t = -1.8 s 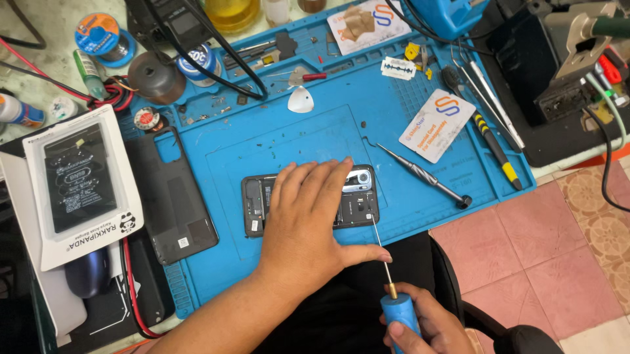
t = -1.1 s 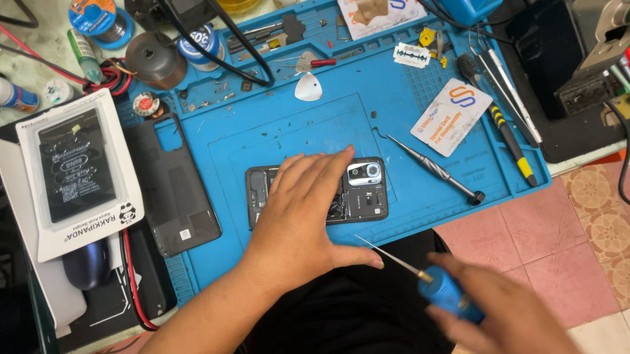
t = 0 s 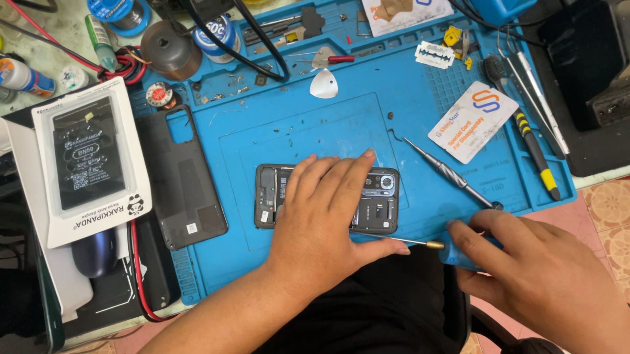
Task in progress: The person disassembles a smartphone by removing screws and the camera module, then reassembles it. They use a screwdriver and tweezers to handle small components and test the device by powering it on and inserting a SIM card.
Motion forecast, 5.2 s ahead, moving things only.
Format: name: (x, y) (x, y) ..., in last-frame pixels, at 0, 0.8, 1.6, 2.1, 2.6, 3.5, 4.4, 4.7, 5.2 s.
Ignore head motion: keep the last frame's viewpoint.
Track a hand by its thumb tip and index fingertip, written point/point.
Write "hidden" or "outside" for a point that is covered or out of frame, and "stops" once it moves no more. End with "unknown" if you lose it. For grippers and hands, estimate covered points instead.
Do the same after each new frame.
blue rotary glue remover tool: (472, 251) (436, 317) (404, 316) (400, 315) (397, 316) (399, 307) (404, 300) (412, 300) (401, 293)
left hand: (405, 257)/(366, 153) (404, 261)/(375, 161) (401, 269)/(379, 169) (401, 265)/(382, 170) (402, 269)/(385, 178) (402, 262)/(386, 181) (402, 253)/(384, 178) (406, 257)/(384, 178) (405, 248)/(385, 178)
right hand: (461, 286)/(460, 233) (427, 328)/(425, 296) (390, 311)/(392, 286) (387, 306)/(389, 288) (380, 309)/(388, 287) (383, 295)/(387, 284) (392, 293)/(393, 273) (397, 295)/(401, 268) (387, 284)/(387, 264)

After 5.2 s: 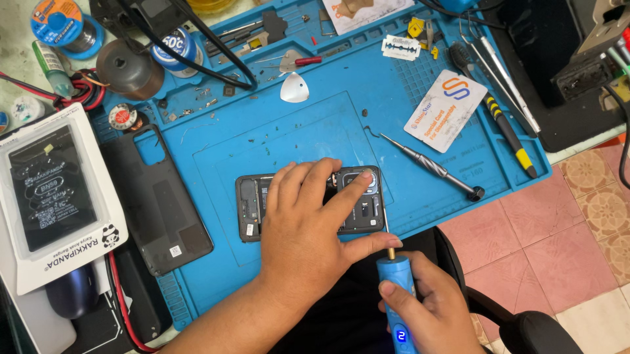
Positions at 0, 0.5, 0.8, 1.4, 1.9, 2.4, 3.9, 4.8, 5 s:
blue rotary glue remover tool: (397, 288) (397, 283) (400, 279) (506, 237) (463, 174) (457, 237) (440, 308) (401, 293) (407, 296)
opened smartphone with exposed battery: (310, 204) (310, 203) (311, 204) (311, 203) (299, 203) (296, 207) (294, 221) stops
left hand: (395, 244)/(366, 176) (398, 246)/(364, 177) (397, 247)/(364, 178) (363, 246)/(350, 159) (361, 249)/(336, 202) (345, 241)/(316, 214) outside/(327, 351) outside/(291, 350) outside
right hand: (382, 281)/(381, 261) (382, 276)/(379, 257) (388, 275)/(384, 263) (481, 250)/(478, 203) (459, 197)/(440, 148) (444, 260)/(434, 217) (419, 315)/(422, 304) (421, 297)/(407, 285) (408, 296)/(424, 286)

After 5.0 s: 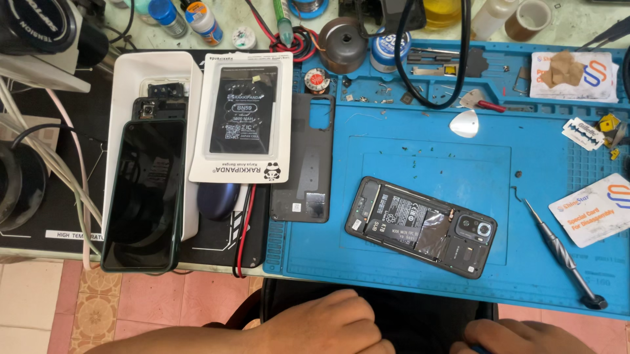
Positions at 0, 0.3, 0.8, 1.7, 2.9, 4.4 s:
blue rotary glue remover tool: (480, 349) (519, 353) outside (595, 315) (495, 288) (551, 327)
opened smartphone with exposed battery: (420, 227) (420, 227) (420, 227) (420, 227) (399, 220) (401, 223)
left hand: outside outside (278, 283)/(271, 271) (290, 249)/(280, 242) (410, 277)/(388, 242) (478, 319)/(470, 242)
right hand: (462, 348)/(481, 349) (463, 353)/(474, 347) (540, 339)/(544, 337) (585, 264)/(563, 278) (448, 269)/(454, 236) (538, 345)/(534, 271)

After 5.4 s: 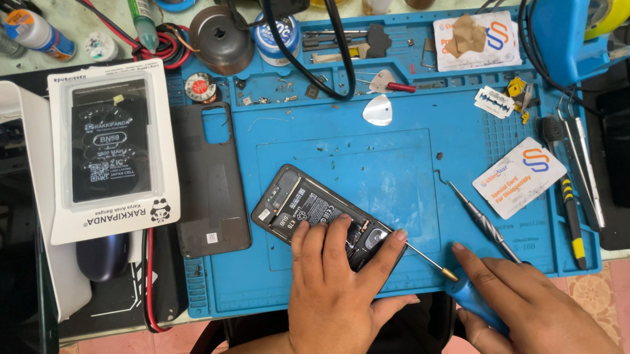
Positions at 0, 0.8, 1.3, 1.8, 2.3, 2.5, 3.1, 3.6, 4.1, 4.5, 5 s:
blue rotary glue remover tool: (476, 301) (481, 303) (475, 303) (466, 294) (456, 285) (451, 279) (439, 269) (433, 266) (436, 261) (440, 259) (445, 251)
left hand: (416, 308)/(403, 235) (416, 308)/(404, 236) (418, 307)/(406, 235) (418, 304)/(405, 234) (417, 304)/(403, 229) (415, 306)/(400, 226) (415, 307)/(390, 224) (414, 306)/(392, 224) (415, 304)/(399, 225) (415, 305)/(402, 229) (413, 307)/(395, 228)
right hand: (465, 321)/(463, 252) (466, 320)/(465, 256) (464, 325)/(459, 256) (453, 314)/(453, 248) (447, 308)/(439, 243) (444, 304)/(433, 241) (433, 293)/(421, 231) (427, 289)/(414, 226) (429, 280)/(415, 222) (431, 277)/(417, 218) (440, 270)/(419, 205)

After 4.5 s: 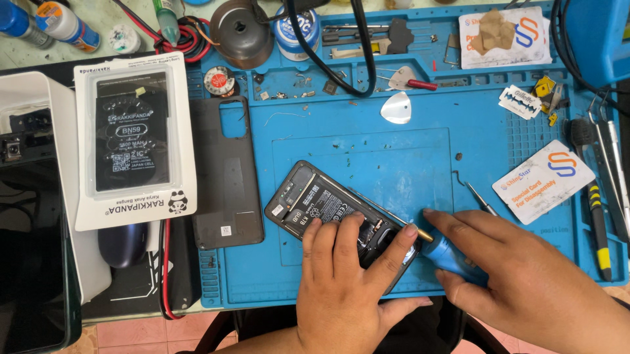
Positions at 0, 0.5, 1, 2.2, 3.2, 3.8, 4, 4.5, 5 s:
blue rotary glue remover tool: (455, 262) (461, 254) (453, 254) (449, 257) (513, 278) outside outside outside outside
left hand: (427, 307)/(417, 230) (425, 309)/(410, 228) (423, 311)/(408, 224) (425, 310)/(411, 224) (312, 197)/(330, 154) outside outside outside outside
right hand: (445, 280)/(432, 218) (455, 273)/(435, 205) (445, 273)/(432, 212) (443, 278)/(428, 220) (493, 291)/(487, 223) outside outside (421, 345)/(422, 336) (429, 347)/(439, 332)

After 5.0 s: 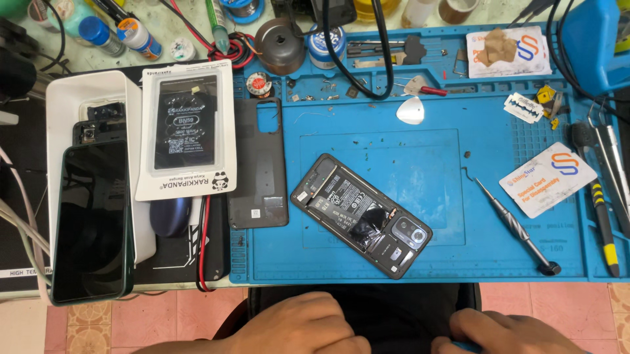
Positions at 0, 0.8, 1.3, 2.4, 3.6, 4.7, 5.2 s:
blue rotary glue remover tool: (467, 346) (604, 252) outside outside hidden hidden hidden
opened smartphone with exposed battery: (361, 216) (361, 216) (361, 216) (361, 216) (403, 220) (409, 220) (408, 217)
left hand: outside (238, 269)/(238, 249) (326, 263)/(312, 261) (334, 255)/(318, 244) (358, 249)/(345, 207) (369, 249)/(341, 199) (398, 256)/(364, 179)
right hand: (444, 351)/(455, 338) outside/(592, 204) outside outside (523, 232)/(529, 207) (497, 222)/(445, 217) (473, 217)/(429, 218)

